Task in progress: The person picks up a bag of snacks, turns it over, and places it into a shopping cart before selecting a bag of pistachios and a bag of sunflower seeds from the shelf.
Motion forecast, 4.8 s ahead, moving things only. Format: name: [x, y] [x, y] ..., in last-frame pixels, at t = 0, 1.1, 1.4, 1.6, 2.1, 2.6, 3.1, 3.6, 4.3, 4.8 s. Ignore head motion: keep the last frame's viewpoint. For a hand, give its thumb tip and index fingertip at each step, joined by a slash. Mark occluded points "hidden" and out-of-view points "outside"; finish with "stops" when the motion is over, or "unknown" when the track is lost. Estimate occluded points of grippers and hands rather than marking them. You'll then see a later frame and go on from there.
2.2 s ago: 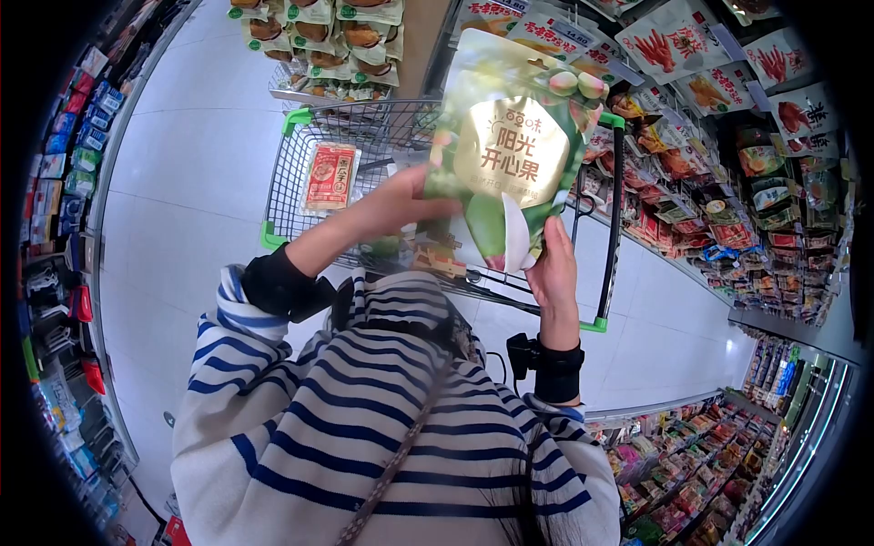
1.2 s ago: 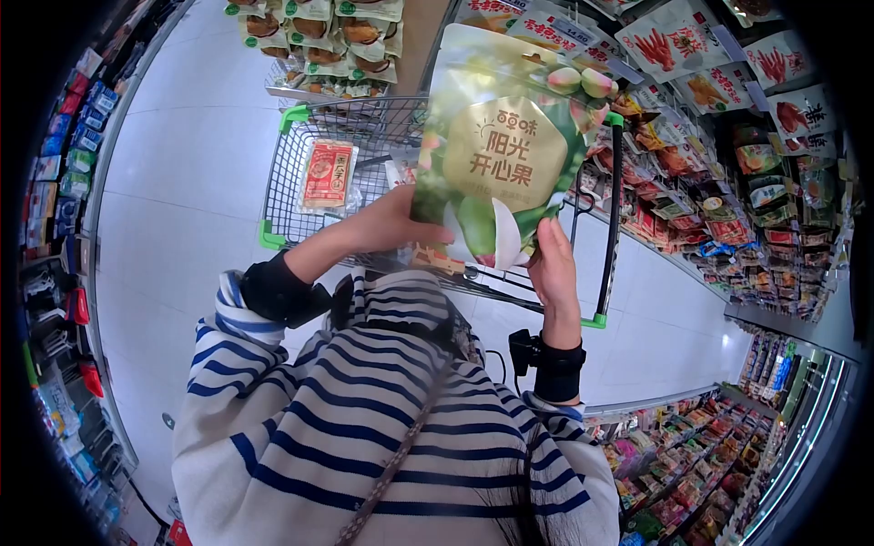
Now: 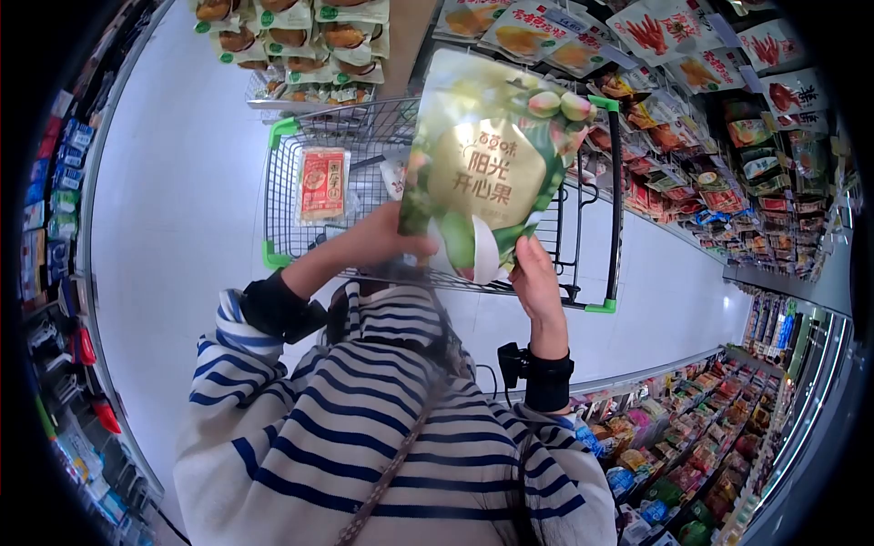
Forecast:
green pistachio bag: [488, 167] [555, 243] [606, 308] [623, 358] [646, 421] [689, 373] [712, 354] [732, 356] [749, 333] [758, 314]
left hand: [432, 249]/[433, 228] [506, 295]/[508, 282] [561, 347]/[555, 333] [588, 375]/[581, 368] [644, 418]/[627, 416] [678, 377]/[670, 371] [706, 358]/[700, 355] [729, 361]/[724, 357] [746, 336]/[743, 334] [755, 319]/[753, 317]
right hand: [519, 240]/[500, 227] [549, 320]/[554, 296] [591, 373]/[595, 349] [609, 406]/[611, 386] [623, 441]/[625, 429] [679, 395]/[675, 385] [703, 373]/[701, 365] [724, 371]/[723, 365] [746, 345]/[744, 340] [755, 325]/[754, 321]

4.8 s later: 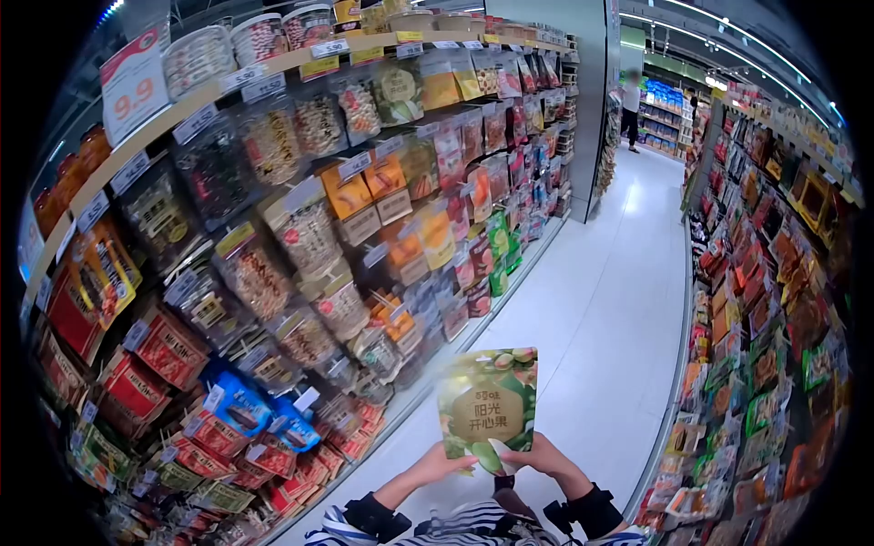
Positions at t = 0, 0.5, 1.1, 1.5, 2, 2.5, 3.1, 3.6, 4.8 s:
green pistachio bag: [488, 408] [472, 291] [433, 228] [423, 210] [415, 131] [414, 122] [415, 111] [419, 97] [401, 88]
green pistachio bag: [399, 93] [399, 93] [399, 93] [399, 93] [399, 93] [389, 89] [414, 69] hidden hidden
left hand: [477, 459]/[480, 449] [474, 335]/[471, 330] [438, 259]/[432, 257] [431, 231]/[415, 225] [433, 155]/[418, 151] [433, 142]/[415, 144] [433, 133]/[420, 132] [428, 118]/[416, 117] [411, 100]/[398, 100]
right hand: [506, 456]/[502, 440] [493, 322]/[487, 319] [453, 250]/[446, 253] [462, 186]/[443, 188] [426, 63]/[423, 56] [393, 60]/[389, 59] [430, 62]/[421, 64] [417, 67]/[411, 69] [405, 53]/[402, 54]

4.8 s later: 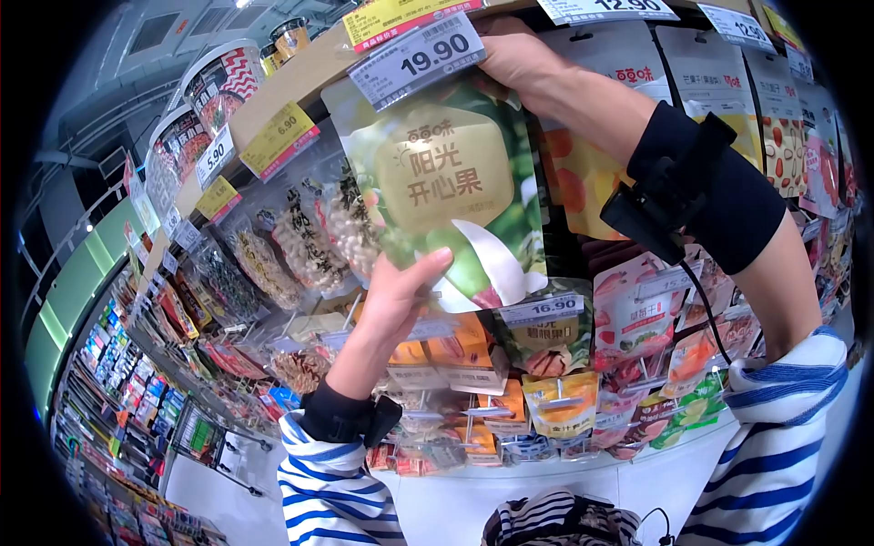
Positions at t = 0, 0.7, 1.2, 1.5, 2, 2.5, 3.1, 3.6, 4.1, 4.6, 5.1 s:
green pistachio bag: [444, 188] [462, 179] [454, 176] [467, 170] [471, 173] stops
left hand: [448, 253]/[445, 224] [452, 242]/[458, 223] [414, 247]/[420, 231] [425, 243]/[430, 240] [428, 246]/[434, 244] [433, 245]/[439, 244] [399, 313]/[389, 278] [427, 399]/[409, 371] [455, 408]/[438, 386] [398, 451]/[380, 434] [297, 517]/[291, 506]
right hand: [451, 60]/[451, 61] [451, 58]/[457, 61] [518, 169]/[525, 169] [540, 190]/[543, 192] [546, 194]/[548, 195] [549, 193]/[553, 194] [658, 265]/[622, 238] [649, 367]/[608, 359] [602, 380]/[568, 388] [511, 409]/[488, 421] [409, 464]/[397, 471]

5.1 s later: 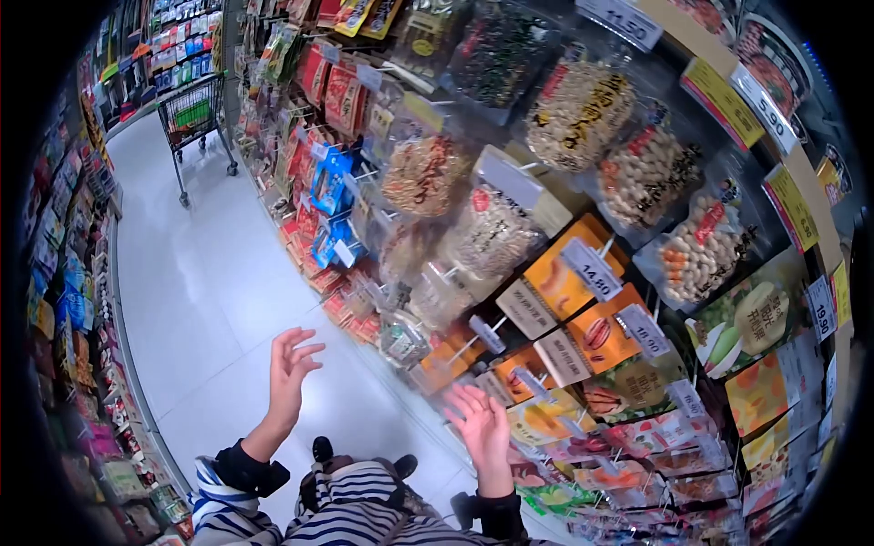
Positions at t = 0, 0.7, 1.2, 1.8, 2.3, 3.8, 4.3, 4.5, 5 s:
left hand: [307, 356]/[300, 329] [168, 345]/[171, 329] [153, 294]/[157, 284] [186, 224]/[194, 221] [199, 190]/[208, 187] [189, 188]/[198, 186] [198, 190]/[206, 188] [245, 201]/[253, 198] [379, 229]/[378, 213]
right hand: [495, 398]/[467, 389] [350, 367]/[330, 359] [309, 293]/[295, 293] [408, 261]/[420, 258] [417, 254]/[420, 252] [391, 258]/[411, 276] [404, 262]/[421, 274] [398, 251]/[406, 255] [393, 255]/[399, 256]

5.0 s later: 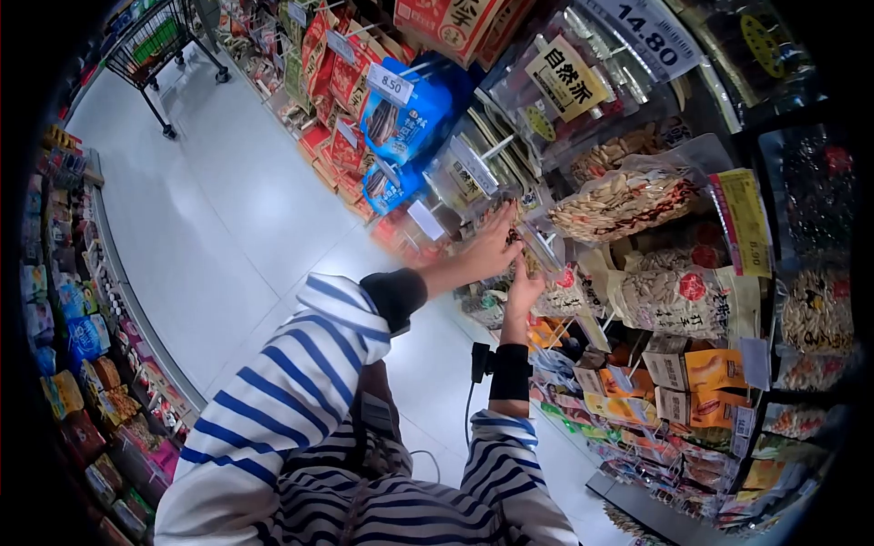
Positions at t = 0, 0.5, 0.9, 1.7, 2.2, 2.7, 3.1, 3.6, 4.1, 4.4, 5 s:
clear bag of sunflower seeds: [519, 248] [521, 264] [521, 268] [524, 263] [518, 260] [516, 238] stops
left hand: [519, 244]/[509, 205] [528, 213]/[508, 183] unknown
right hand: [519, 257]/[523, 253] [535, 271]/[541, 271] [539, 280]/[545, 279] [542, 281]/[552, 278] [538, 271]/[545, 266] [528, 261]/[535, 264] [535, 270]/[540, 267] [526, 320]/[515, 308] [466, 324]/[452, 307] [367, 321]/[358, 301] [215, 321]/[209, 301]

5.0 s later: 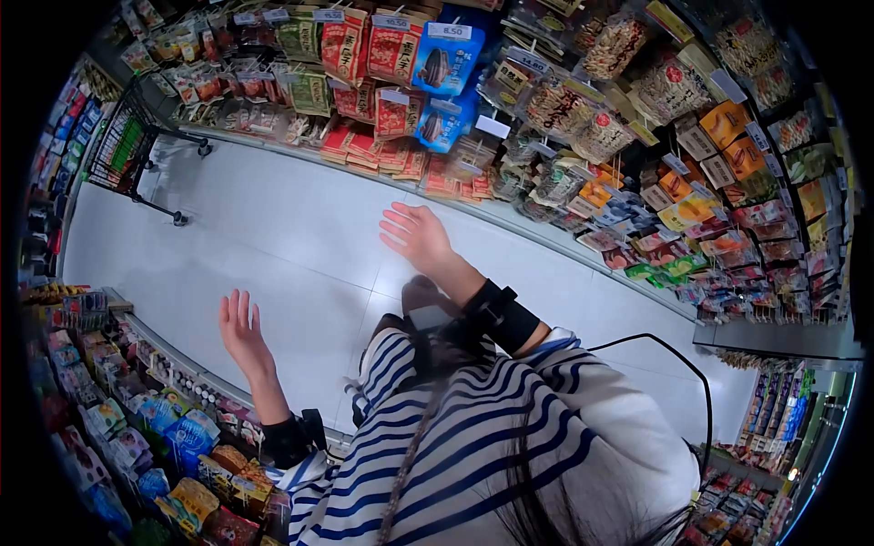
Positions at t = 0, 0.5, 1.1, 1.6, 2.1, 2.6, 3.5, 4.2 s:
left hand: [228, 312]/[225, 297] [185, 332]/[185, 322] [147, 252]/[152, 246] [177, 230]/[186, 222] [259, 210]/[271, 201] [425, 212]/[427, 202] [477, 165]/[475, 161] [507, 179]/[503, 169]
right hand: [415, 210]/[394, 207] [312, 201]/[297, 205] [259, 172]/[251, 174] [322, 243]/[315, 237] [411, 293]/[405, 284] [541, 324]/[536, 313] [551, 253]/[546, 246] [537, 226]/[533, 221]

